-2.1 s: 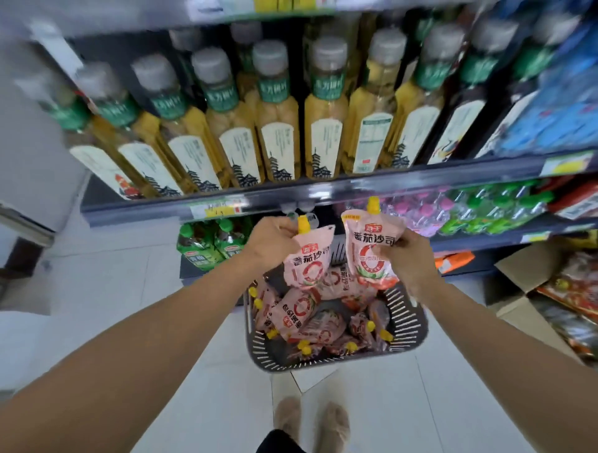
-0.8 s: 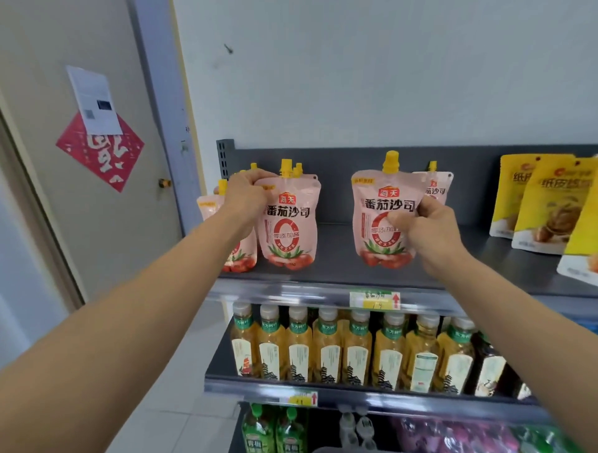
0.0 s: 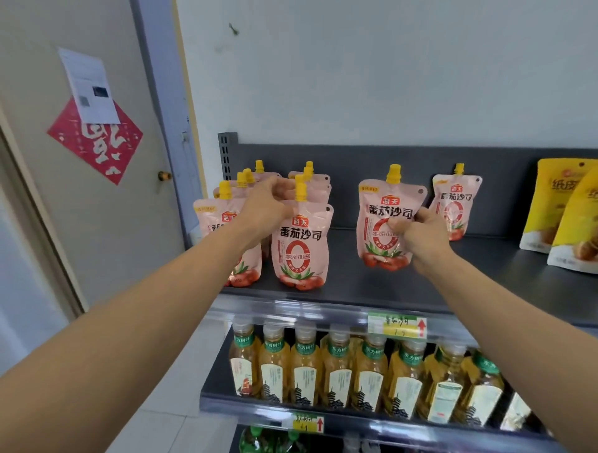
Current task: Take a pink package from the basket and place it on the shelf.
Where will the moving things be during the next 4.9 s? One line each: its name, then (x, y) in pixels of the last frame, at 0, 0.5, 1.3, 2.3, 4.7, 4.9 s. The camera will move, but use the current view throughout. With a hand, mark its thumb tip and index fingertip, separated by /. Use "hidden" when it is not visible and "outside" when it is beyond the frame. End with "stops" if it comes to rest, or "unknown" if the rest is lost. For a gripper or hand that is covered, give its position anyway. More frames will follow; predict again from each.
pink ketchup pouch: (389, 224) (385, 214) (362, 205) (358, 189) stops
left hand: (296, 211)/(296, 185) (353, 183)/(366, 162) (375, 221)/(389, 214) (387, 248)/(400, 240) unknown
right hand: (387, 220)/(391, 209) (385, 212)/(387, 201) (360, 212)/(361, 204) (400, 217)/(400, 211) unknown

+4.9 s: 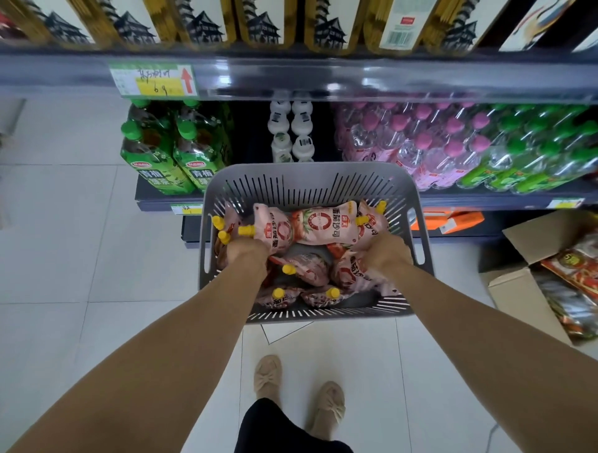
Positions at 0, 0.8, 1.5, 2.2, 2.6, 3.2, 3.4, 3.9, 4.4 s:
pink ketchup pouch: (270, 229) (309, 31) hidden hidden hidden hidden hidden hidden hidden
pink ketchup pouch: (354, 269) outside hidden hidden hidden hidden hidden hidden hidden
left hand: (269, 244)/(262, 243) outside unknown

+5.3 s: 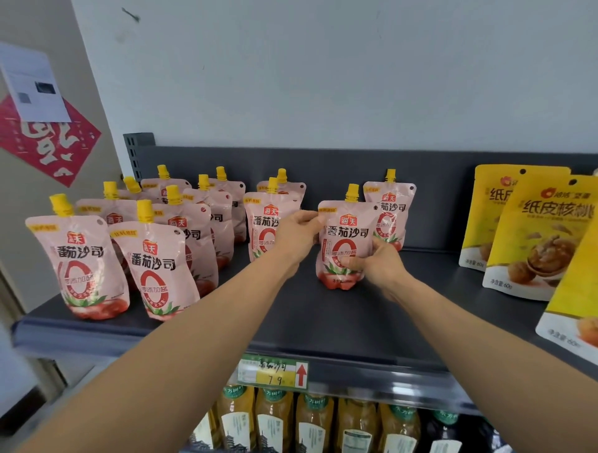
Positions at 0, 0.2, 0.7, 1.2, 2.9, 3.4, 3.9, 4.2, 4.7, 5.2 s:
pink ketchup pouch: (345, 244) (344, 235) (338, 219) (337, 217) hidden hidden hidden hidden hidden (333, 204)
left hand: (323, 218)/(323, 216) (304, 239)/(307, 228) (295, 253)/(303, 251) (296, 259)/(306, 255) unknown
right hand: (338, 261)/(346, 241) (338, 252)/(346, 233) (336, 234)/(349, 222) (346, 232)/(362, 225) unknown

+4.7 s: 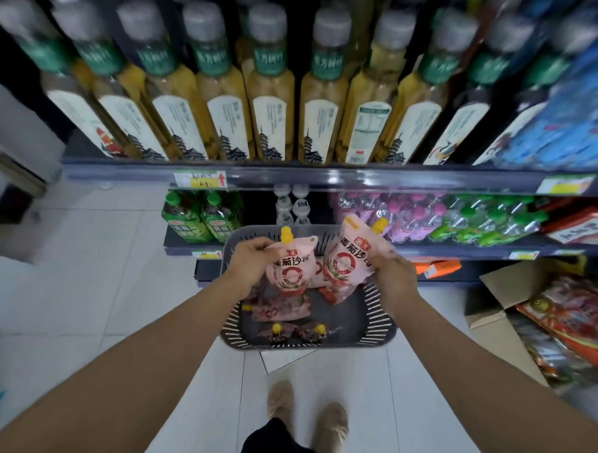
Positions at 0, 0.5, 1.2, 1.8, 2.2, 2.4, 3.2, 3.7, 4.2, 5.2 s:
pink ketchup pouch: (292, 266) (327, 166) hidden outside outside outside outside outside outside outside
pink ketchup pouch: (350, 260) (460, 141) hidden outside outside outside outside outside outside outside
left hand: (283, 252)/(282, 254) (309, 92)/(310, 90) unknown
right hand: (367, 253)/(367, 255) (501, 99)/(504, 98) unknown

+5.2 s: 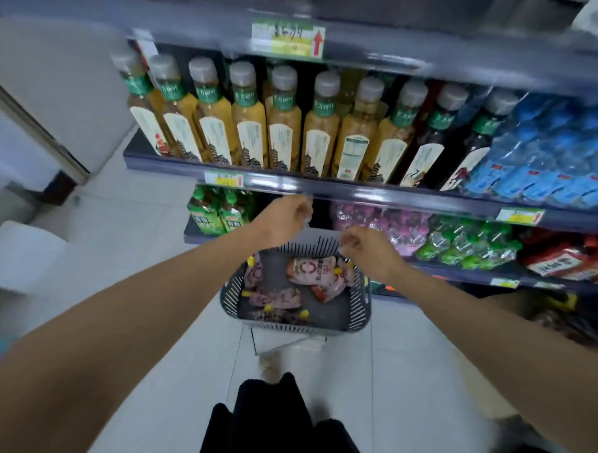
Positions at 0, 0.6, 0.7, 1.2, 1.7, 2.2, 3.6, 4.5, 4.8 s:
pink ketchup pouch: (268, 315) (268, 315) (268, 315) (272, 311) (274, 294) (291, 190) outside outside outside
pink ketchup pouch: (297, 319) (297, 319) (297, 319) (300, 313) (311, 294) (355, 198) outside outside outside
left hand: (302, 201)/(305, 217) (263, 305)/(268, 296) (263, 310)/(268, 301) (269, 302)/(268, 301) (268, 285)/(265, 282) (286, 168)/(281, 160) outside outside outside
right hand: (343, 249)/(343, 247) (304, 310)/(305, 307) (301, 315)/(303, 313) (303, 307)/(308, 310) (313, 286)/(315, 285) (364, 172)/(367, 171) outside outside outside

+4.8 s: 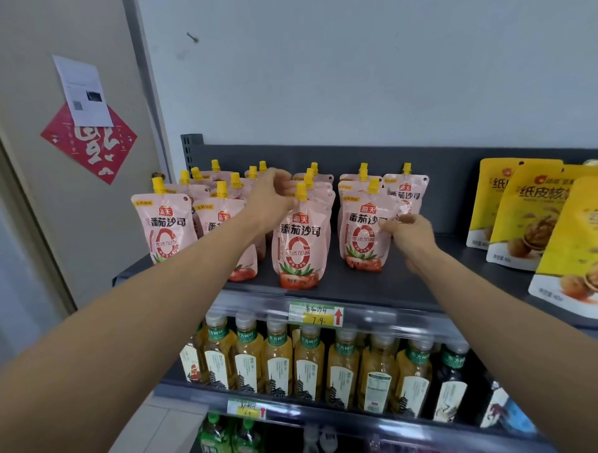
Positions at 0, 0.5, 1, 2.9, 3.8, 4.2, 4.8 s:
pink ketchup pouch: outside outside outside outside outside (368, 396) (373, 255)
pink ketchup pouch: outside outside outside outside outside (439, 363) (466, 241)
left hand: (296, 202)/(292, 177) (358, 298)/(370, 284) outside outside (331, 434)/(326, 422) (365, 350)/(366, 340) (368, 220)/(362, 218)
right hand: (377, 224)/(391, 216) (395, 309)/(396, 301) outside outside (413, 434)/(413, 438) (460, 316)/(459, 323) (496, 198)/(491, 199)

